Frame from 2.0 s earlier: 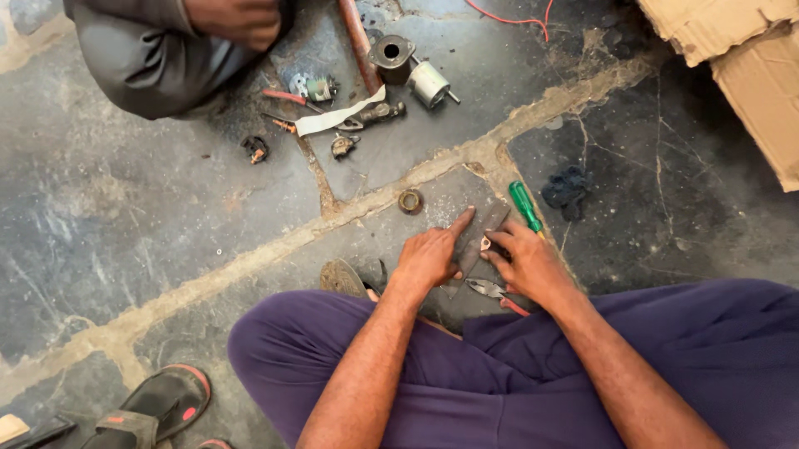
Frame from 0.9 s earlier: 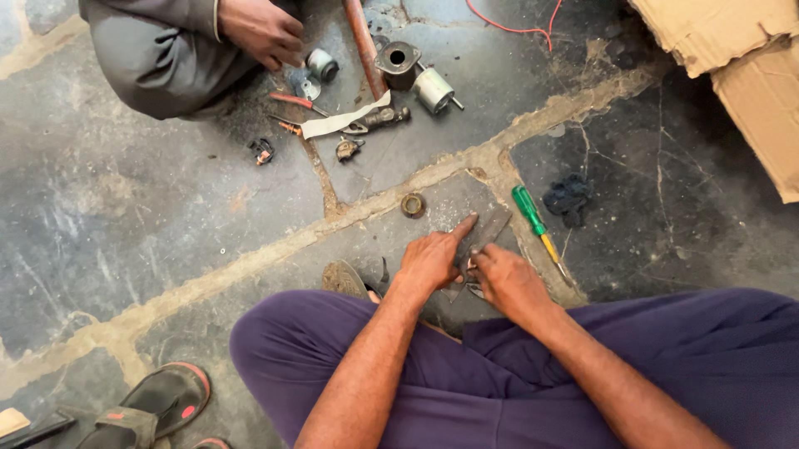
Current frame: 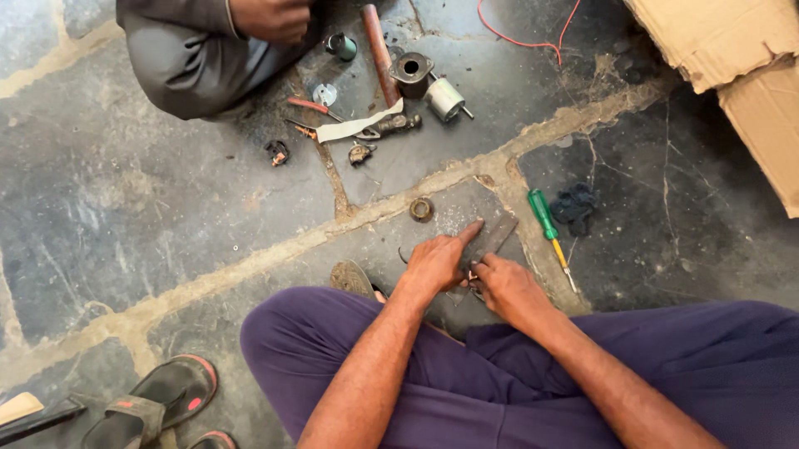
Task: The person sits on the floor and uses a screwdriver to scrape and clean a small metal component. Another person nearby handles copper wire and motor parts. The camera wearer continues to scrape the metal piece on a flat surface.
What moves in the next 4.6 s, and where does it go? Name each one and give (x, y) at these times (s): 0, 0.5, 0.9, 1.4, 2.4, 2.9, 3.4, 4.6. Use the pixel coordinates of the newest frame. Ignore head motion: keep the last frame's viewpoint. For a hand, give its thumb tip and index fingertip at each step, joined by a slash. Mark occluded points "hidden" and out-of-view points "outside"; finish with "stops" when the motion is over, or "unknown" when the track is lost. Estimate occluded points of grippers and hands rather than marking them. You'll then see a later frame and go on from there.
small copper contact piece: (472, 274) (474, 273) (470, 276) (476, 266) (512, 221) (506, 220) (510, 221) (499, 227)
right hand: (486, 285)/(481, 267) (491, 280)/(481, 259) (489, 285)/(478, 264) (493, 276)/(483, 260) (516, 231)/(516, 220) (510, 233)/(510, 225) (513, 235)/(512, 223) (506, 246)/(502, 233)

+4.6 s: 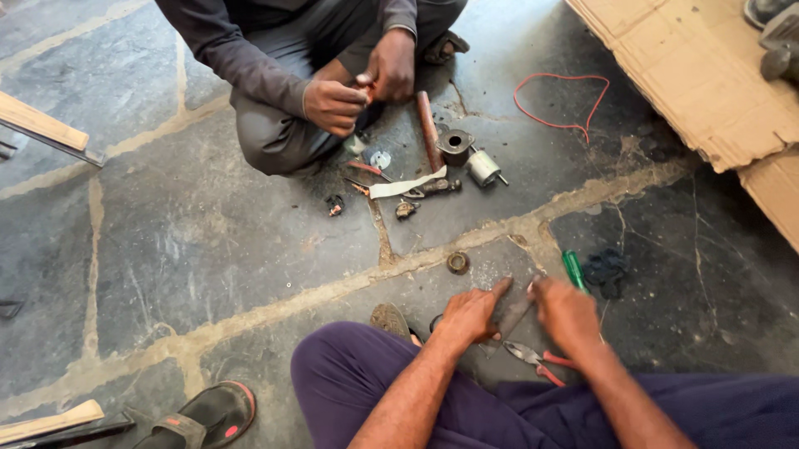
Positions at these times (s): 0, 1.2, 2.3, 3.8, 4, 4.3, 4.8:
small copper contact piece: (531, 288) (525, 293) (506, 319) (535, 284) (508, 314) (527, 289) (501, 328)
right hand: (538, 307)/(533, 294) (535, 304)/(530, 297) (520, 326)/(513, 314) (540, 295)/(540, 290) (525, 321)/(519, 311) (535, 299)/(531, 292) (519, 329)/(514, 319)

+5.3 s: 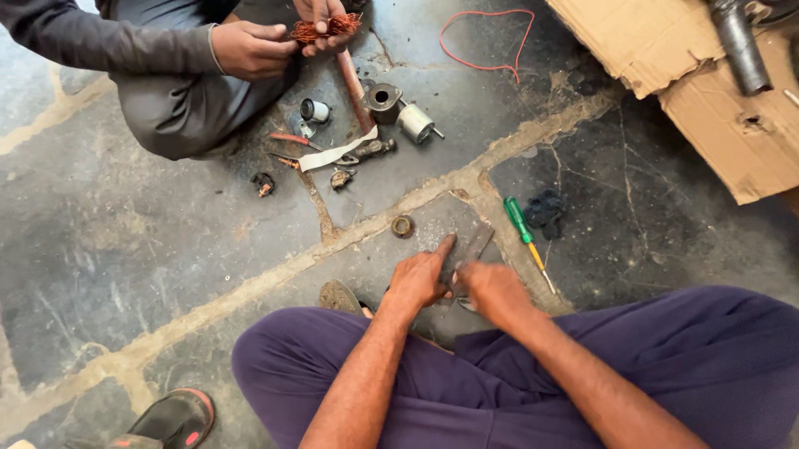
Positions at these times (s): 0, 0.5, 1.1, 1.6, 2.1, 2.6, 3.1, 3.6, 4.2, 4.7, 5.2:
small copper contact piece: (456, 277) (471, 249) (466, 260) (452, 285) (460, 271) (480, 235) (475, 241) (457, 279) (458, 280) (464, 263) (463, 259)
left hand: (447, 293)/(448, 232) (446, 294)/(447, 233) (446, 295)/(449, 235) (445, 295)/(447, 235) (443, 296)/(447, 235) (445, 298)/(448, 235) (445, 297)/(448, 234) (443, 293)/(448, 233) (446, 294)/(447, 233) (450, 280)/(451, 233) (457, 270)/(462, 236)
right hand: (474, 285)/(466, 271) (481, 260)/(474, 251) (478, 271)/(471, 257) (474, 284)/(460, 267) (476, 282)/(469, 270) (484, 251)/(481, 243) (482, 256)/(478, 246) (471, 273)/(464, 261) (460, 295)/(458, 275) (475, 256)/(467, 260) (475, 254)/(468, 259)

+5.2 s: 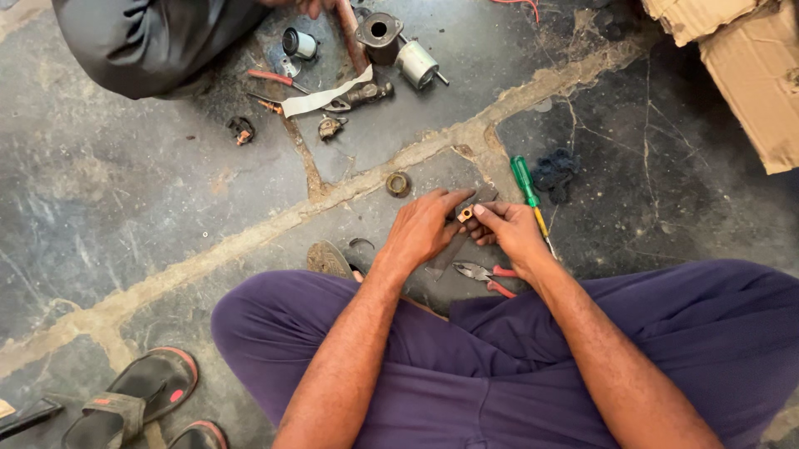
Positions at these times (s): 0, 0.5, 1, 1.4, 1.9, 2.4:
small copper contact piece: (466, 215) (465, 211) (496, 190) (481, 196) hidden hidden
left hand: (461, 226)/(469, 190) (460, 221)/(467, 197) (468, 236)/(457, 203) (459, 248)/(463, 191) stops
right hand: (479, 210)/(470, 214) (483, 204)/(472, 214) (494, 195)/(495, 187) (483, 202)/(481, 188) (477, 208)/(479, 199) (478, 215)/(480, 206)

